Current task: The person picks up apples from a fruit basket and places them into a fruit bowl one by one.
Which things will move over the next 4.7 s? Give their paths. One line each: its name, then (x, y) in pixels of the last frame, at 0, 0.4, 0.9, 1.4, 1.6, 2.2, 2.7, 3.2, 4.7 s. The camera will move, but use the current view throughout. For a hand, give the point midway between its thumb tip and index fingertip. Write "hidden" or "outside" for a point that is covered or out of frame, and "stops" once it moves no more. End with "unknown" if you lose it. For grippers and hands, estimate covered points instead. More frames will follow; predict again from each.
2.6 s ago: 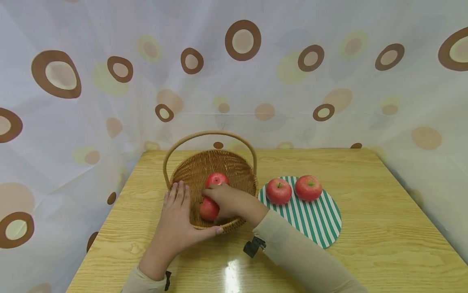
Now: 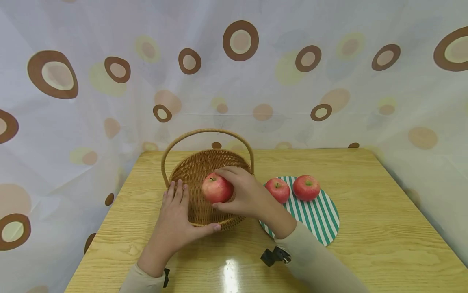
red apple: (217, 188) (223, 189) (238, 185) (255, 189) (262, 190) (287, 195) (306, 200) (314, 206) (314, 211)
right hand: (220, 188) (226, 187) (241, 185) (257, 189) (263, 191) (289, 195) (307, 200) (313, 207) (314, 211)

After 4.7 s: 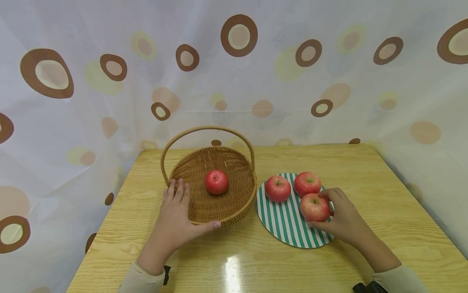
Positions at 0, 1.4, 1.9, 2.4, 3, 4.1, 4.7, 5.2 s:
right hand: (315, 208) (316, 206) (315, 206) (313, 202) (301, 199) (276, 193) (262, 190) (254, 189)

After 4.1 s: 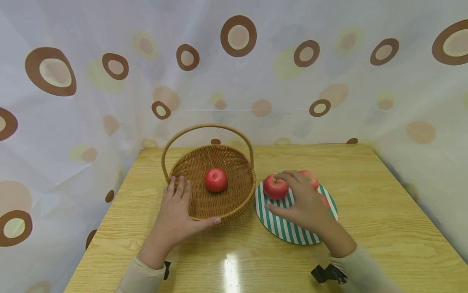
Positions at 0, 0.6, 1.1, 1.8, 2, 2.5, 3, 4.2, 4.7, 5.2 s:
right hand: (274, 190) (260, 187) (252, 186) (240, 186) (239, 185) (228, 182) (220, 179) (210, 176) (212, 176) (212, 180)

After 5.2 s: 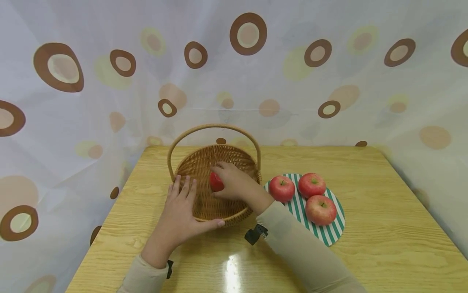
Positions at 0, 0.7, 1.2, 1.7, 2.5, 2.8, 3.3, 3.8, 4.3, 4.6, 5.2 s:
red apple: (219, 181) (220, 184) (219, 194) (220, 200) (220, 201) (219, 199) (219, 184) (226, 182) (232, 182) (237, 182) (247, 180)
right hand: (218, 180) (221, 183) (222, 196) (223, 201) (223, 201) (222, 197) (222, 183) (226, 182) (231, 182) (236, 181) (247, 179)

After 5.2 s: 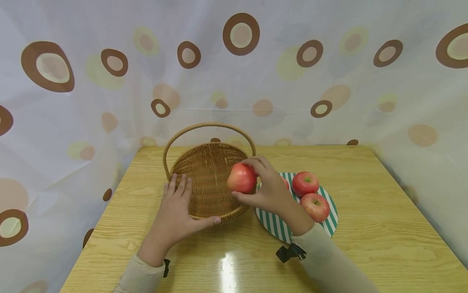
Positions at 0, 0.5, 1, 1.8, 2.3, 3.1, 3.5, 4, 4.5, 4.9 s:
red apple: (242, 179) (251, 177) (262, 178) (273, 185) (276, 190) (279, 201) (280, 205) (280, 208) stops
right hand: (242, 178) (252, 176) (263, 176) (273, 182) (278, 189) (278, 196) (279, 200) (280, 204) (281, 207) (284, 209)

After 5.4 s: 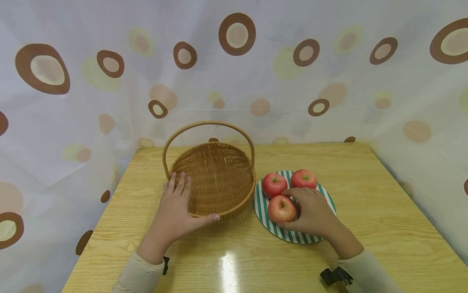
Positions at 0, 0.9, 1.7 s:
right hand: (283, 207) (283, 206) (298, 193)

